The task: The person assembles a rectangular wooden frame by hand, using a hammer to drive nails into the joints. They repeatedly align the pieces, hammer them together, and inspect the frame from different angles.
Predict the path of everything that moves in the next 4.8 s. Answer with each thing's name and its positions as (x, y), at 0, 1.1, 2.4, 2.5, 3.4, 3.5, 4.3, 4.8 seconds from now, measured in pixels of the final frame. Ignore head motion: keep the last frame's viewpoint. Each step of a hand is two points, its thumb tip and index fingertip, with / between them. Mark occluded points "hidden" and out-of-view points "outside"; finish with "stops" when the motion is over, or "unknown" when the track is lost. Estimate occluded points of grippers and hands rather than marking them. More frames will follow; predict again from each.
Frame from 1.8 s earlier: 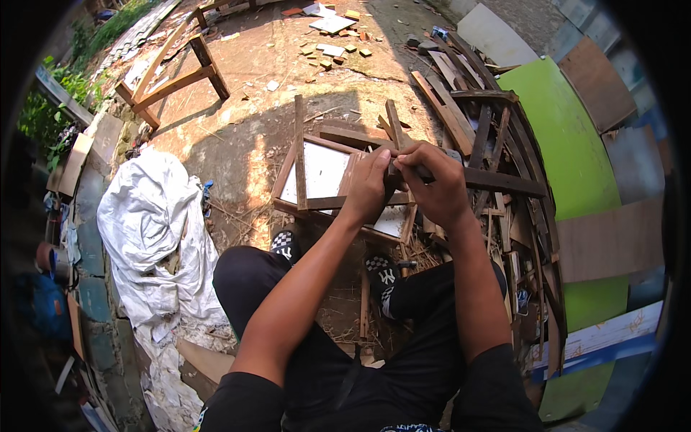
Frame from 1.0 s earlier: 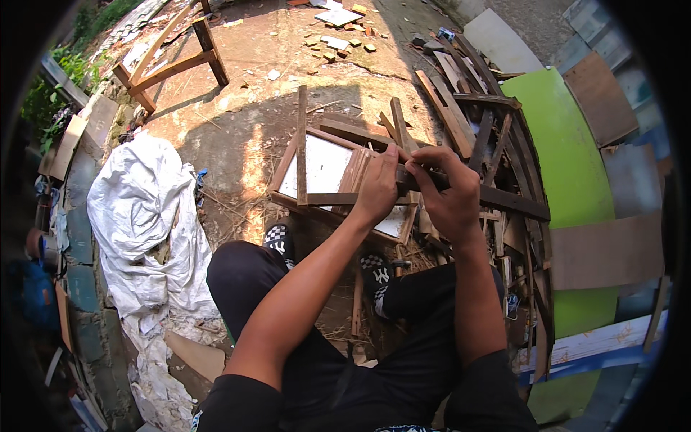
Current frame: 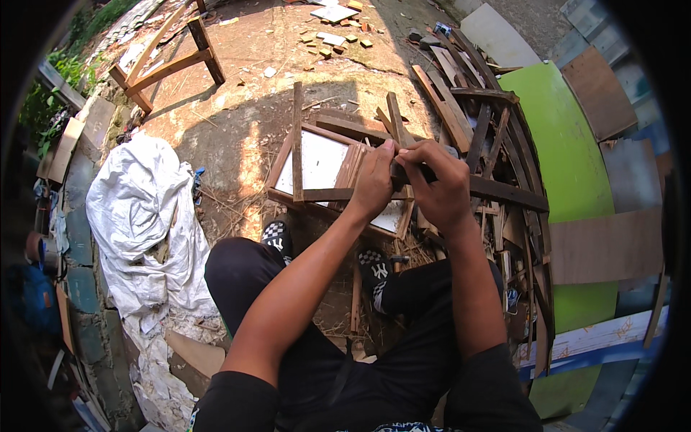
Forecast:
L-shaped dark wooden frame piece: (476, 187) (480, 190) (456, 188) (456, 185) (444, 178) (447, 179) (460, 181) (438, 174)
claw hammer with wooden handle: (397, 264) (397, 264) (397, 264) (397, 264) (393, 275) (393, 274) (451, 284) (471, 174)
left hand: (388, 142)/(403, 156) (381, 141)/(406, 152) (400, 159)/(409, 160) (395, 157)/(406, 159) (384, 163)/(393, 163) (389, 163)/(397, 163) (399, 159)/(407, 157) (401, 157)/(406, 154)
right hand: (406, 160)/(407, 157) (413, 165)/(416, 159) (472, 240)/(462, 233) (458, 249)/(448, 245) (390, 293)/(402, 284) (390, 292)/(401, 284) (450, 307)/(446, 304) (484, 219)/(484, 165)

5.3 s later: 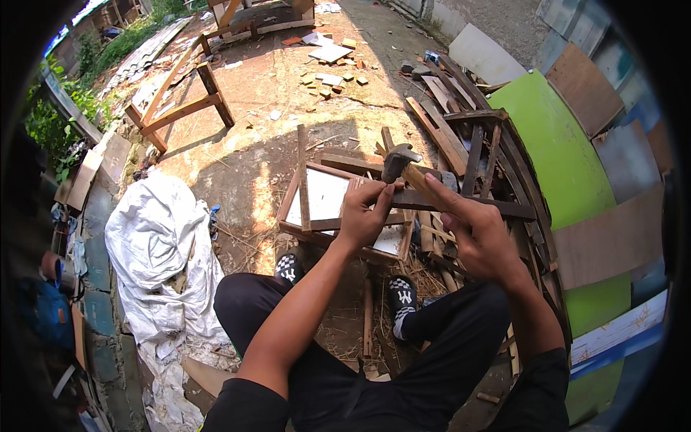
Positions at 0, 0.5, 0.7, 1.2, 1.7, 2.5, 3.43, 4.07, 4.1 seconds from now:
L-shaped dark wooden frame piece: (419, 200) (417, 201) (417, 200) (417, 201) (422, 199) (412, 198) (421, 203) (439, 204) (440, 204)
claw hammer with wooden handle: (416, 179) (416, 178) (417, 178) (412, 179) (418, 166) (406, 182) (429, 187) (423, 223) (423, 222)
left hand: (393, 187)/(399, 184) (390, 188)/(398, 185) (391, 188)/(399, 185) (390, 191)/(397, 187) (391, 189)/(398, 184) (387, 189)/(394, 185) (389, 192)/(392, 187) (400, 209)/(390, 191) (400, 210)/(390, 191)
right hand: (447, 219)/(430, 174) (447, 216)/(431, 173) (449, 216)/(432, 174) (445, 216)/(425, 172) (447, 213)/(430, 165) (445, 222)/(422, 182) (446, 216)/(439, 177) (438, 246)/(434, 212) (435, 250)/(431, 217)

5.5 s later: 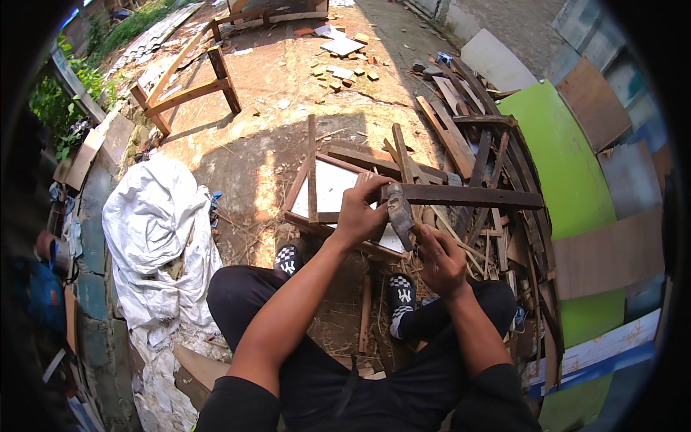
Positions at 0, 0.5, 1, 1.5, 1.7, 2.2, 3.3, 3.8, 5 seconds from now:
L-shaped dark wooden frame piece: (441, 194) (442, 194) (443, 193) (457, 194) (438, 194) (455, 189) (451, 187) (438, 188) (447, 191)
claw hammer with wooden handle: (406, 225) (417, 225) (415, 217) (431, 192) (452, 187) (427, 190) (427, 193) (460, 185) (422, 194)
left hand: (401, 200)/(398, 183) (397, 200)/(394, 182) (401, 202)/(396, 184) (411, 205)/(398, 185) (418, 206)/(403, 185) (413, 201)/(398, 182) (407, 198)/(394, 181) (406, 199)/(397, 183) (412, 202)/(396, 185)
right hand: (423, 245)/(419, 225) (427, 246)/(428, 223) (426, 244)/(425, 215) (455, 233)/(443, 191) (463, 226)/(455, 186) (453, 230)/(438, 192) (449, 234)/(440, 194) (463, 228)/(470, 184) (445, 239)/(430, 198)

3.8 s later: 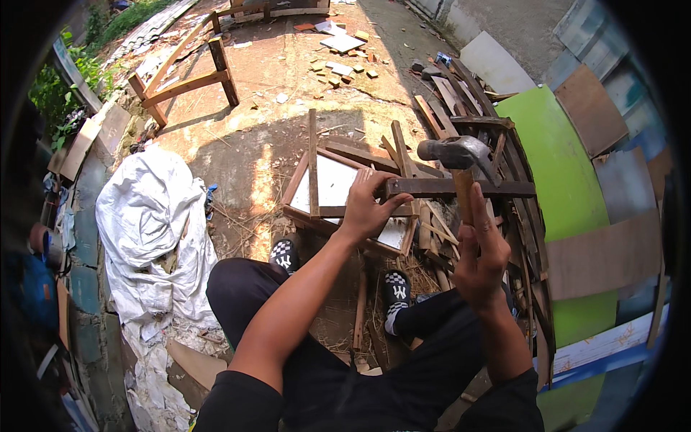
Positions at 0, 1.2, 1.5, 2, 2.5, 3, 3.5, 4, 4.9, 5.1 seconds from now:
L-shaped dark wooden frame piece: (438, 187) (447, 190) (432, 191) (431, 190) (441, 191) (430, 194) (439, 189) (458, 194) (445, 199) (442, 200)
claw hammer with wooden handle: (463, 184) (425, 192) (445, 183) (442, 186) (471, 179) (438, 187) (488, 185) (439, 192) (488, 189) (463, 189)
left hand: (407, 197)/(398, 181) (413, 200)/(397, 183) (414, 203)/(398, 186) (414, 199)/(399, 182) (415, 203)/(400, 185) (416, 205)/(400, 186) (414, 201)/(399, 185) (419, 204)/(404, 188) (422, 209)/(408, 192) (420, 210)/(405, 192)
right hand: (465, 226)/(473, 183) (446, 236)/(433, 196) (455, 225)/(454, 184) (461, 225)/(457, 181) (465, 225)/(466, 180) (462, 225)/(455, 182) (472, 231)/(481, 187) (458, 234)/(451, 191) (472, 231)/(483, 189) (470, 234)/(473, 189)

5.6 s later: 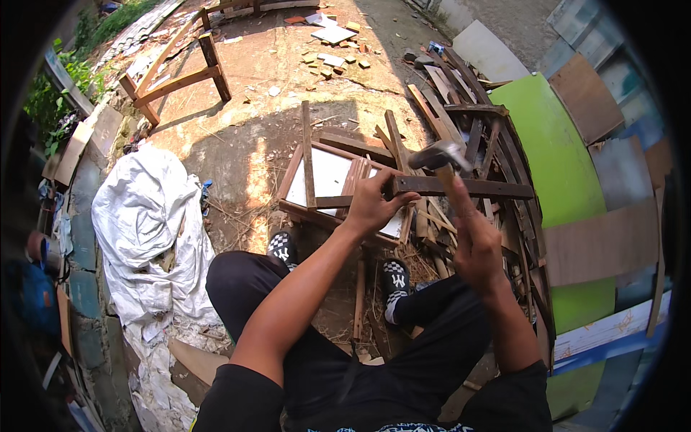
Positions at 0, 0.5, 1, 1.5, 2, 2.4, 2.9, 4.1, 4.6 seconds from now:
L-shaped dark wooden frame piece: (434, 186) (440, 187) (460, 192) (440, 189) (379, 117) (303, 98) (309, 110) (315, 105) (341, 96)
claw hammer with wooden handle: (447, 178) (463, 167) (437, 184) (453, 173) (541, 168) (455, 156) (384, 182) (436, 220) (436, 220)
left hand: (417, 199)/(401, 181) (416, 200)/(400, 183) (419, 204)/(405, 186) (418, 201)/(405, 183) (333, 135)/(327, 126) (262, 153)/(285, 145) (283, 163)/(302, 161) (283, 133)/(303, 140) (336, 114)/(354, 132)
right hand: (461, 218)/(459, 178) (475, 211)/(477, 163) (462, 225)/(452, 181) (466, 217)/(462, 171) (536, 178)/(537, 158) (446, 169)/(456, 145) (381, 200)/(385, 185) (405, 214)/(393, 194) (444, 154)/(449, 141)

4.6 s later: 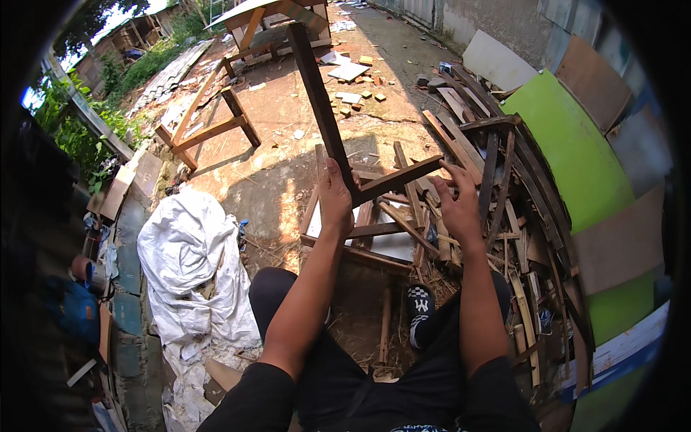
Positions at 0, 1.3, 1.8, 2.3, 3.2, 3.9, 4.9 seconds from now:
L-shaped dark wooden frame piece: (333, 140) (521, 174) (507, 160) (508, 150) (466, 141) (462, 147) (499, 151)
U-shaped wooden frame piece: (370, 230) (368, 225) (352, 236) (319, 221) (298, 188) (309, 192) (323, 196)
left hand: (329, 157)/(351, 170) (328, 202)/(323, 210) (312, 195)/(312, 196) (247, 206)/(258, 202) (256, 188)/(279, 190) (266, 192)/(285, 187) (267, 187)/(272, 190)
right hand: (435, 178)/(442, 163) (481, 196)/(482, 192) (465, 191)/(468, 182) (463, 192)/(467, 178) (442, 170)/(439, 190) (442, 168)/(443, 191) (469, 163)/(464, 174)

